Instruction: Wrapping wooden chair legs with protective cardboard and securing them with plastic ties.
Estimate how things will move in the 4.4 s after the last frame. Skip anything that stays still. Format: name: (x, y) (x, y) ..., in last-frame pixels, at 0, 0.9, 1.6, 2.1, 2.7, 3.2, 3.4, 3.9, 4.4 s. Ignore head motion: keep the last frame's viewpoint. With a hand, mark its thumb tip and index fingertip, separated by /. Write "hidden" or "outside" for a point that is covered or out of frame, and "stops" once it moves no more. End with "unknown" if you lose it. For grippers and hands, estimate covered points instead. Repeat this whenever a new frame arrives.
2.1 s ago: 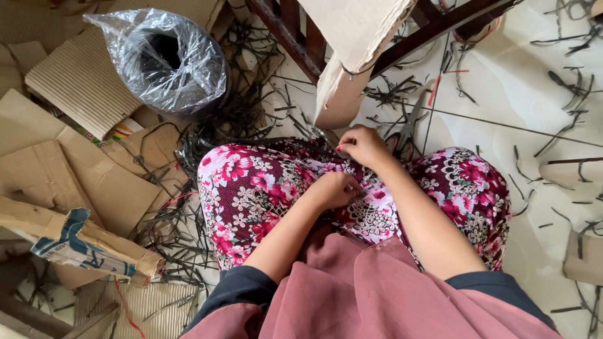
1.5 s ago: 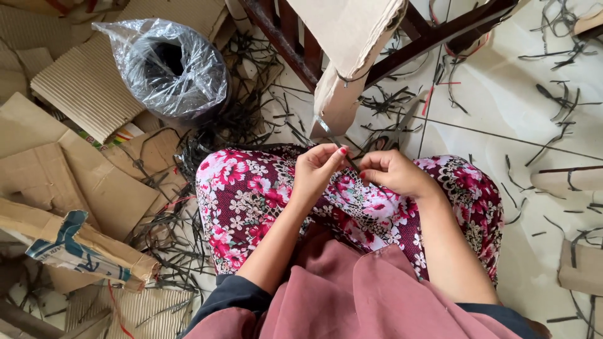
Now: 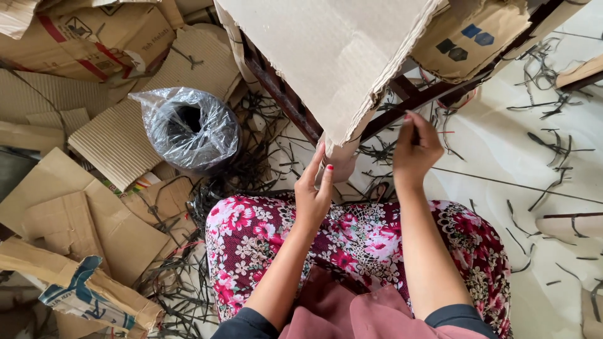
black plastic tie strip: (363, 143) (340, 145) (363, 139) (355, 141) (345, 141) (352, 156) (364, 158) (366, 158) (362, 162)
left hand: (330, 167)/(323, 143) (311, 143)/(316, 127) (341, 169)/(328, 145) (333, 167)/(324, 146) (308, 146)/(312, 139) (327, 188)/(333, 188) (357, 176)/(362, 176) (347, 168)/(359, 167) (355, 165)/(358, 162)
right hand: (411, 121)/(407, 112) (369, 134)/(361, 127) (440, 113)/(438, 103) (393, 119)/(388, 114) (375, 132)/(367, 129) (376, 157)/(371, 154) (384, 151)/(382, 147) (394, 135)/(391, 132) (365, 173)/(364, 175)

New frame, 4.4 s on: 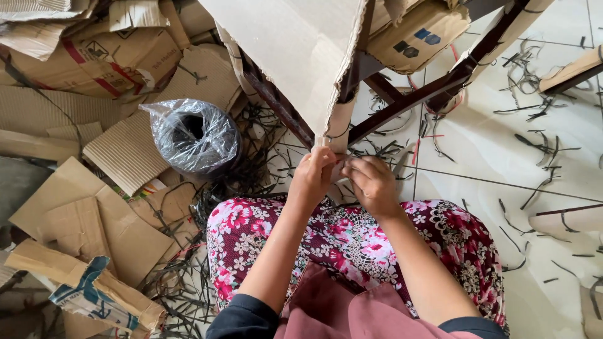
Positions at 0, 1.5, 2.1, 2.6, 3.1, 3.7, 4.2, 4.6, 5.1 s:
black plastic tie strip: (340, 157) (318, 168) (323, 157) (331, 160) (329, 160) (324, 158) (321, 159) (318, 159) (332, 162)
left hand: (334, 159)/(334, 156) (310, 170)/(315, 166) (299, 161)/(309, 161) (324, 162)/(330, 166) (326, 162)/(324, 158) (327, 166)/(314, 151) (327, 167)/(313, 158) (308, 160)/(294, 166) (343, 201)/(331, 193)
right hand: (344, 168)/(344, 170) (324, 169)/(322, 171) (340, 146)/(341, 149) (341, 161)/(340, 160) (334, 164)/(332, 165) (334, 161)/(328, 159) (327, 162)/(326, 164) (330, 158)/(334, 156) (364, 187)/(362, 182)

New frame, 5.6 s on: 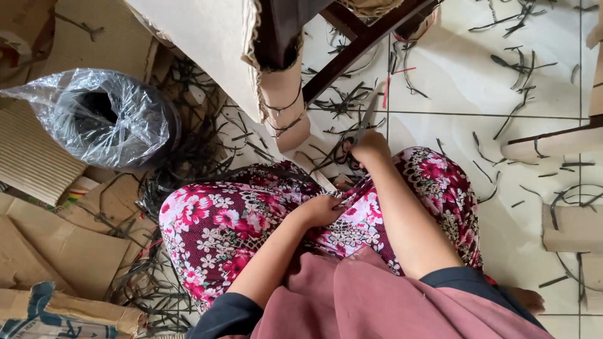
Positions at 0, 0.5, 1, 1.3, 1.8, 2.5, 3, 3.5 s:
black plastic tie strip: (285, 127) (285, 127) (277, 120) (275, 119) (275, 121) (278, 115) (272, 118) (276, 122)
black-handled scissors: (362, 129) (347, 153) (331, 170) (328, 162) (323, 151) (337, 175) (327, 155) (324, 155)
left hand: (345, 211)/(338, 212) (324, 180)/(327, 175) (275, 127)/(270, 129) (277, 136)/(274, 133) (273, 139)/(277, 132) (269, 115)/(266, 114) (263, 128)/(266, 129) (263, 142)/(266, 137)
right hand: (353, 147)/(362, 151) (352, 162)/(357, 169) (356, 195)/(341, 186) (346, 190)/(333, 170) (334, 171)/(335, 164) (362, 195)/(346, 183) (345, 179)/(338, 174) (344, 167)/(342, 173)

